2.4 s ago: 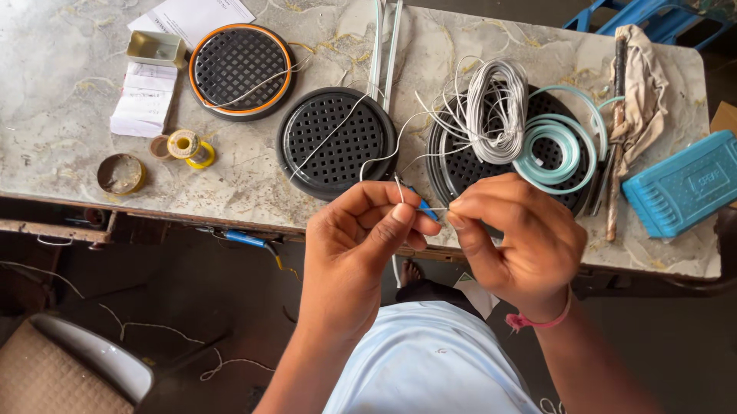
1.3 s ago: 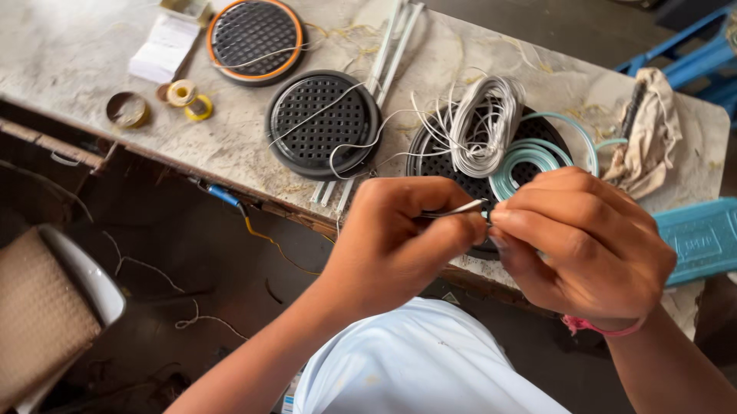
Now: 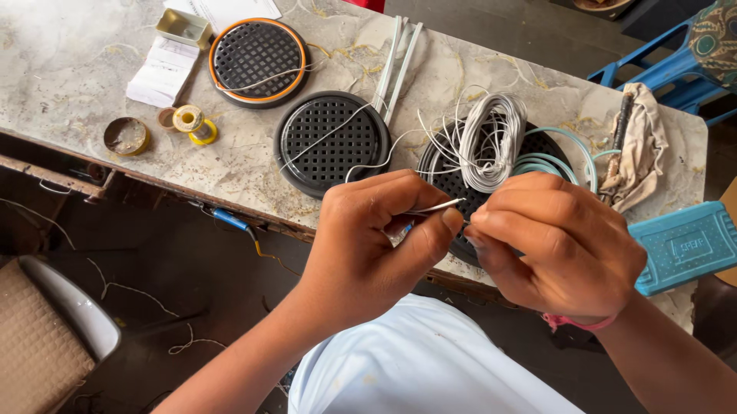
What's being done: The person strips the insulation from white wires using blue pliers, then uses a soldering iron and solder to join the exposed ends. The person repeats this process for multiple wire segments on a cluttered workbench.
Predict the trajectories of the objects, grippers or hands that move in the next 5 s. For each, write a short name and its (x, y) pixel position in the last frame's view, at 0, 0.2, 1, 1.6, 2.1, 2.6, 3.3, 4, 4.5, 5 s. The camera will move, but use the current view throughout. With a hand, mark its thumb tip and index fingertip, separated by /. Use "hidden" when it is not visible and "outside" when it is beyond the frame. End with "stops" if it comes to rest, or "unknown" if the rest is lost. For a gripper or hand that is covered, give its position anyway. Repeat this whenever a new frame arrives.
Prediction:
short white wire piece: (424, 212) (412, 210) (393, 199) (393, 193) (392, 199) (395, 200) (390, 199) (387, 202) (417, 190) (403, 210)
left hand: (450, 222)/(441, 220) (439, 221)/(429, 225) (413, 211)/(410, 208) (416, 208)/(410, 201) (401, 212)/(405, 190) (411, 219)/(411, 204) (404, 216)/(403, 205) (403, 216)/(394, 211) (405, 201)/(402, 196) (400, 218)/(404, 221)
right hand: (469, 218)/(486, 210) (461, 212)/(474, 204) (439, 202)/(456, 186) (434, 191)/(446, 182) (471, 190)/(443, 198) (430, 203)/(443, 187) (428, 203)/(447, 182) (427, 210)/(445, 182) (448, 203)/(432, 212) (432, 200)/(440, 184)

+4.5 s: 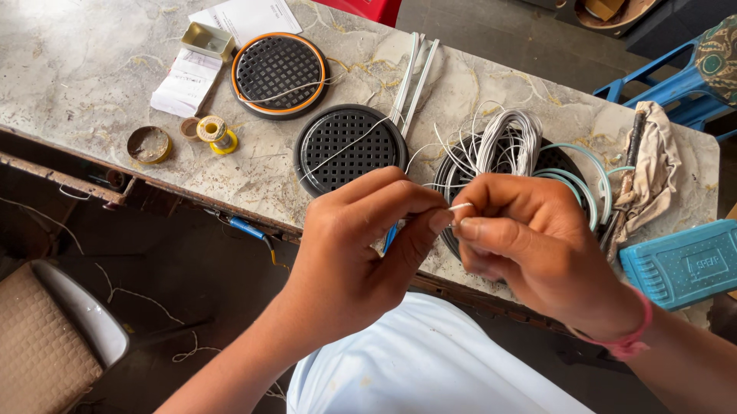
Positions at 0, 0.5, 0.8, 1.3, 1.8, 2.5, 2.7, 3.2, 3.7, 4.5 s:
short white wire piece: (451, 209) (441, 230) (419, 225) (412, 226) (421, 227) (414, 228) (299, 178) (404, 230) (297, 184) (383, 236)
left hand: (443, 221)/(441, 217) (439, 238)/(441, 241) (439, 237)/(443, 230) (444, 241)/(443, 230) (443, 234)/(438, 223) (438, 244)/(440, 226) (436, 242)/(435, 223) (429, 245)/(429, 233) (432, 255)/(426, 231) (424, 243)/(417, 254)
right hand: (480, 222)/(463, 231) (469, 221)/(480, 206) (474, 212)/(485, 199) (466, 217)/(479, 208) (508, 220)/(479, 220) (469, 213)/(477, 207) (478, 212)/(466, 232) (454, 221)/(473, 205) (467, 206)/(459, 218) (447, 224)/(460, 215)

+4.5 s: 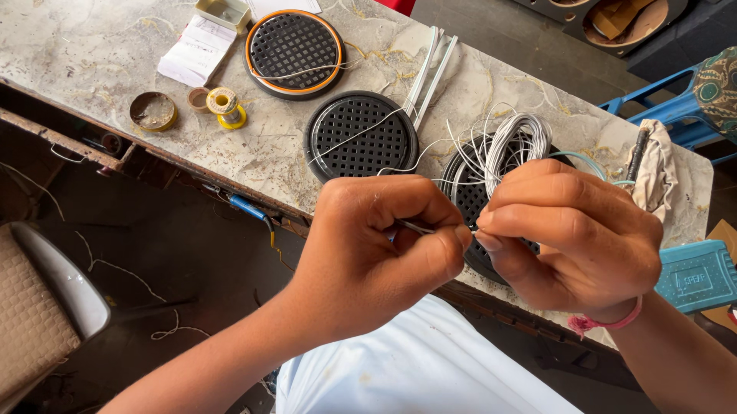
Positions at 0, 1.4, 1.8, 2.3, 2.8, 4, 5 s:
short white wire piece: (415, 228) (247, 167) (325, 239) (300, 235) (275, 230) (264, 218) (263, 247)
left hand: (458, 239)/(448, 249) (385, 241)/(378, 226) (347, 254)/(346, 242) (319, 251)/(303, 229) (299, 245)/(295, 237) (296, 218)/(291, 214) (305, 237)/(296, 235)
right hand: (481, 221)/(498, 213) (444, 213)/(426, 227) (378, 241)/(393, 219) (396, 218)/(380, 229) (336, 229)/(345, 220) (356, 197)/(346, 208) (337, 217)/(346, 209)

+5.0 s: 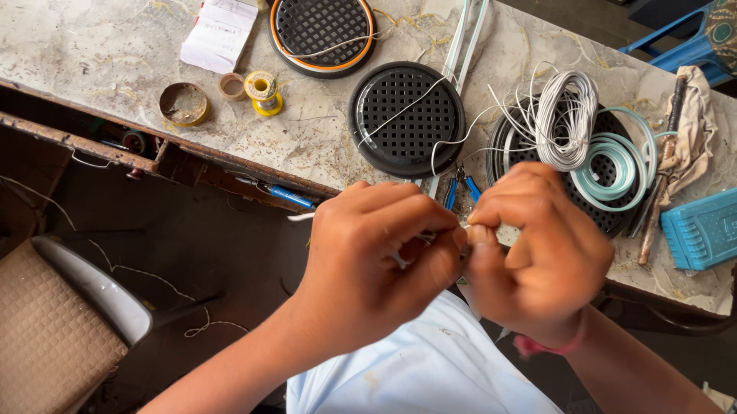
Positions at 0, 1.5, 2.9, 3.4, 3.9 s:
short white wire piece: (403, 255) (419, 235) (424, 223) (437, 237) (426, 230)
left hand: (457, 241)/(448, 240) (462, 245)/(453, 258) (465, 222)/(454, 224) (474, 237)/(466, 235) (469, 230)/(468, 236)
right hand: (481, 215)/(483, 205) (492, 235)/(489, 225) (478, 208)/(491, 202) (478, 210)/(496, 207) (510, 223)/(492, 219)

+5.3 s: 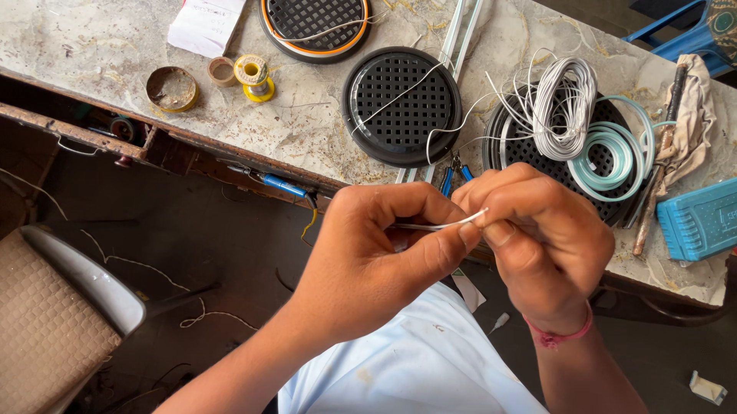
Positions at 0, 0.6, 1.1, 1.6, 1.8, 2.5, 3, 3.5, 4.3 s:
short white wire piece: (424, 227) (424, 226) (450, 216) (529, 203) (514, 201) (162, 197) (128, 150) (115, 125) (106, 121)
left hand: (468, 236)/(460, 246) (466, 232)/(462, 231) (492, 212)/(489, 221) (566, 196)/(557, 196) (552, 188)/(546, 187) (196, 110)/(189, 112) (158, 80)/(146, 81) (160, 69)/(155, 76) (156, 66)/(155, 74)
right hand: (492, 222)/(487, 218) (487, 215)/(475, 221) (519, 196)/(501, 193) (568, 181)/(562, 180) (549, 177)/(546, 176) (361, 136)/(355, 137) (344, 164)/(341, 166) (340, 158)/(338, 162) (335, 157)/(333, 160)

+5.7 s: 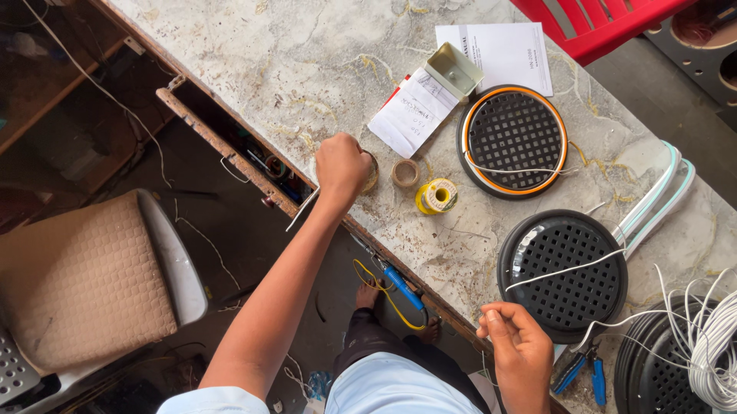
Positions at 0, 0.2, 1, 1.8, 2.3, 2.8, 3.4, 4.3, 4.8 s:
short white wire piece: (311, 198) (310, 197) hidden (493, 317) (502, 312) (440, 289) (406, 328) (394, 267) (392, 267)
blue soldering iron: (395, 277) (395, 277) (395, 277) (413, 291) (409, 279) (414, 277) (552, 343) (541, 322) (530, 320)
left hand: (356, 156)/(357, 156) (357, 156)/(358, 155) (396, 197)/(397, 194) (511, 281)/(508, 285) (514, 286)/(511, 290) (459, 252)/(454, 255) (437, 266)/(435, 270) (455, 257)/(453, 254) (456, 255)/(452, 252)
right hand: (492, 313)/(483, 310) (493, 314)/(484, 311) (518, 314)/(511, 312) (416, 303)/(412, 299) (417, 281)/(412, 277) (424, 285)/(425, 275) (566, 350)/(573, 349) (549, 327)/(557, 328) (539, 328)/(546, 327)

